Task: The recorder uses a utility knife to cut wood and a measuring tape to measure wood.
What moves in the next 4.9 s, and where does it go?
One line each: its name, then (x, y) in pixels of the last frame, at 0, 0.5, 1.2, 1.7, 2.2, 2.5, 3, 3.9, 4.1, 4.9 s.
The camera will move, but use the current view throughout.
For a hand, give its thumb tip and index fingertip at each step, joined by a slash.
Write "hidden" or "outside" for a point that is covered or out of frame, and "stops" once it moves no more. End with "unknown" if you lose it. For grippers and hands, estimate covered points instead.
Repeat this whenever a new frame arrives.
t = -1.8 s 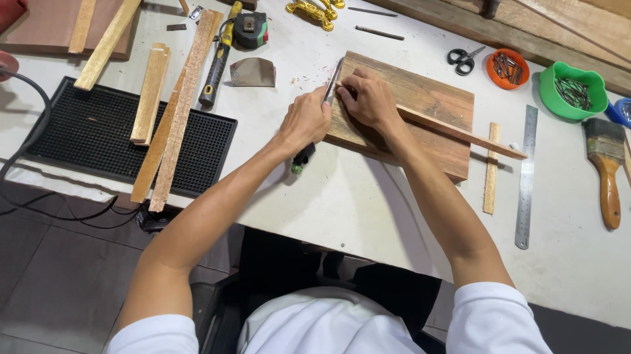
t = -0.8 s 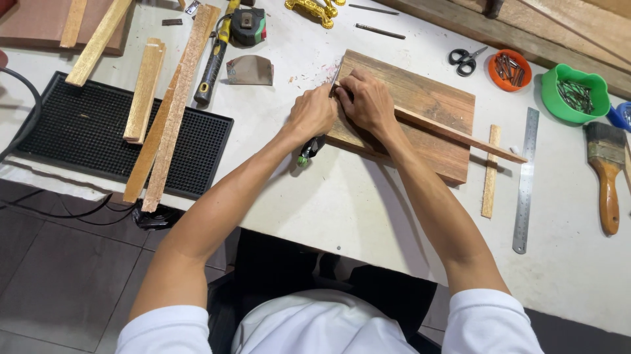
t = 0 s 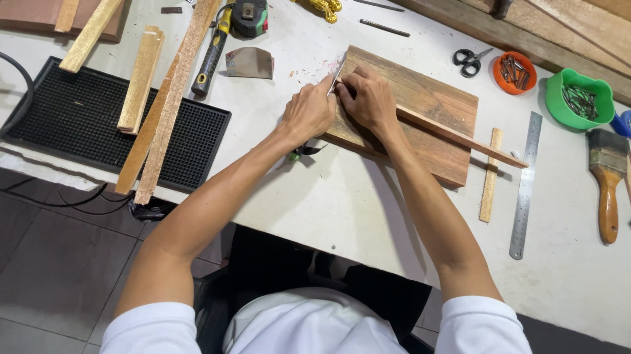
knife with black and green handle: (317, 110) (324, 109) (325, 108) (324, 106) (324, 105) (324, 106) (302, 98) (290, 100) stops
long thin wood strip: (434, 126) (436, 122) (438, 123) (444, 120) (446, 121) (443, 121) (435, 127) (450, 132) (437, 123) (429, 105)
left hand: (328, 97)/(328, 75) (337, 102)/(332, 71) (337, 102)/(331, 68) (337, 99)/(333, 69) (339, 94)/(334, 79) (340, 94)/(337, 74) (307, 91)/(301, 77) (379, 110)/(375, 95) (401, 113)/(399, 104) (393, 104)/(391, 86)
right hand: (341, 86)/(345, 85) (354, 80)/(357, 79) (353, 84)/(352, 82) (353, 82)/(355, 82) (354, 83)/(360, 84) (355, 83)/(360, 85) (352, 96)/(359, 98) (390, 112)/(390, 104) (420, 123)/(424, 113) (414, 109)/(421, 97)

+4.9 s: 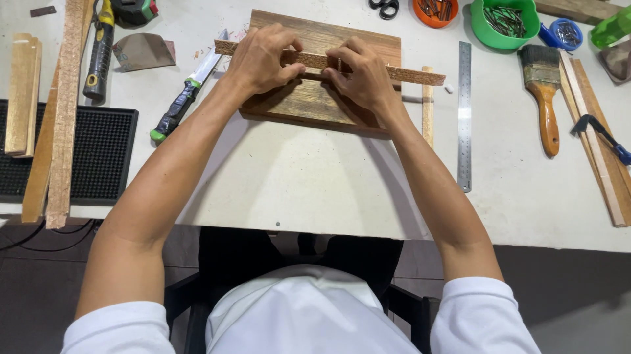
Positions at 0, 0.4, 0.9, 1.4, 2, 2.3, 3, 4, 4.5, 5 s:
long thin wood strip: (329, 63) (325, 56) (322, 46) (319, 45) (317, 63) stops
black and green tape measure: (134, 9) (134, 9) (134, 9) (134, 9) (134, 9) (134, 9) outside outside (233, 22) (351, 60)
left hand: (302, 70)/(294, 51) (299, 59)/(295, 45) (295, 46)/(294, 42) (313, 72)/(289, 48) (260, 70)/(251, 71) (196, 89)/(182, 79) (115, 5)/outside (139, 12)/outside (241, 47)/(226, 8) (371, 87)/(373, 55)
right hand: (326, 72)/(329, 57) (333, 64)/(329, 52) (329, 62)/(329, 56) (316, 69)/(326, 56) (302, 83)/(310, 88) (230, 81)/(234, 72) outside outside (247, 29)/(247, 14) (374, 72)/(377, 64)

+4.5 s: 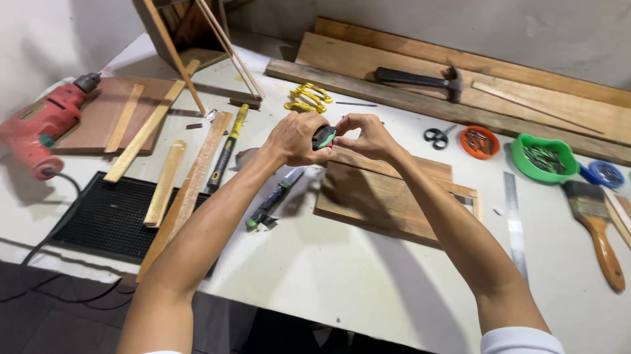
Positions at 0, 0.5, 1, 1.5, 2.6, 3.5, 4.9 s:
long thin wood strip: (394, 171) (394, 171) (394, 171) (394, 171) (394, 166) (375, 169) (370, 174)
black and green tape measure: (321, 137) (416, 167) (447, 175) (419, 166) (385, 160) stops
left hand: (332, 153)/(324, 129) (432, 186)/(433, 162) (465, 187)/(463, 171) (437, 175)/(433, 173) (406, 168)/(399, 165) (402, 166)/(391, 168) (402, 174)/(387, 158)
right hand: (336, 142)/(337, 132) (434, 175)/(436, 169) (461, 180)/(463, 180) (470, 185)/(471, 188) (463, 186)/(466, 189) (452, 177)/(454, 176) (415, 176)/(416, 169)

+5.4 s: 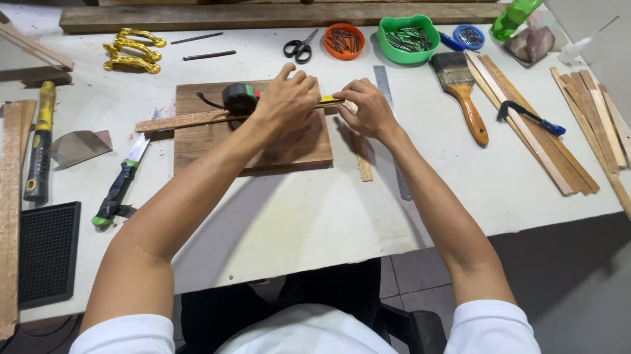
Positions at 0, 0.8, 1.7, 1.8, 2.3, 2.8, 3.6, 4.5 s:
small white chalk piece: (377, 112) (392, 115) (304, 98) (291, 101) (285, 103) (275, 117) (282, 117) (277, 113)
left hand: (313, 103)/(304, 99) (375, 111)/(368, 114) (274, 94)/(275, 94) (262, 102)/(266, 95) (253, 110)/(269, 95) (255, 115)/(262, 102) (257, 116)/(261, 102) (253, 106)/(253, 91)
right hand: (338, 107)/(336, 98) (384, 118)/(384, 115) (308, 101)/(309, 98) (294, 103)/(295, 100) (289, 106)/(290, 102) (280, 120)/(281, 114) (283, 115)/(287, 111) (283, 99)/(282, 94)

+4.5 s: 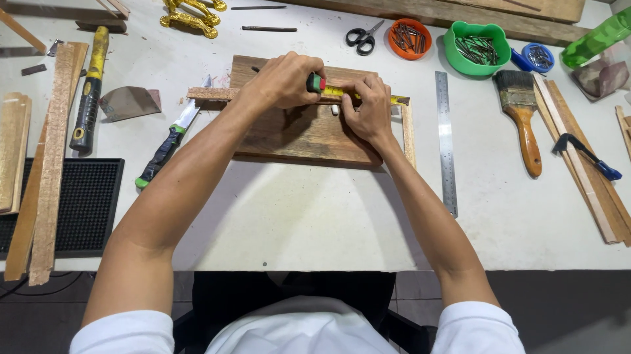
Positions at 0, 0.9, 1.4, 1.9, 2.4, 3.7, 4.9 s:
black and green tape measure: (309, 84) (284, 79) (282, 89) (182, 70) (151, 42) (137, 59) (137, 59)
steel ruler: (446, 142) (446, 142) (446, 142) (446, 142) (446, 142) (446, 142) (429, 152)
left hand: (313, 97)/(316, 82) (293, 93)/(300, 78) (296, 103)/(295, 81) (189, 82)/(175, 59) (159, 51)/(142, 26) (211, 77)/(205, 59) (415, 155)/(411, 150)
right hand: (344, 97)/(344, 91) (340, 90)/(351, 94) (306, 103)/(306, 97) (197, 81)/(189, 70) (164, 48)/(152, 32) (225, 76)/(210, 46) (436, 160)/(441, 155)

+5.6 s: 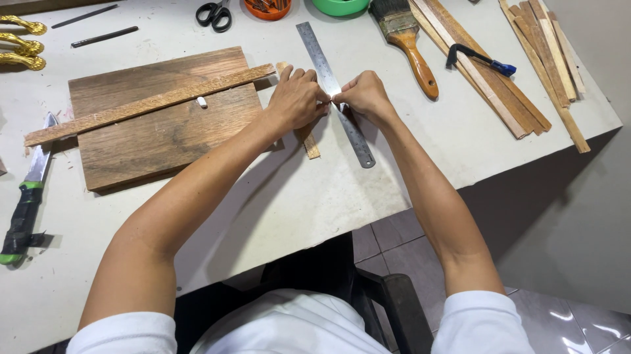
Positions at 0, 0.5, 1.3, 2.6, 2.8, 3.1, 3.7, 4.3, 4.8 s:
small white chalk piece: (201, 101) (201, 101) hidden (224, 83) (220, 87) (219, 86) (215, 89) (214, 90) (220, 94)
steel ruler: (335, 95) (336, 99) (195, 88) (207, 99) (207, 102) (209, 104) (208, 107) stops
left hand: (328, 112)/(328, 104) (327, 113)/(328, 100) (183, 76)/(183, 68) (197, 90)/(190, 80) (199, 93)/(193, 82) (198, 94)/(196, 87) (201, 94)/(192, 93) stops
right hand: (336, 102)/(342, 99) (335, 99)/(340, 96) (202, 84)/(210, 89) (225, 85)/(224, 82) (220, 91)/(219, 87) (221, 89)/(221, 86) (216, 89)/(215, 86) (215, 91)/(214, 86) (223, 92)/(222, 88)

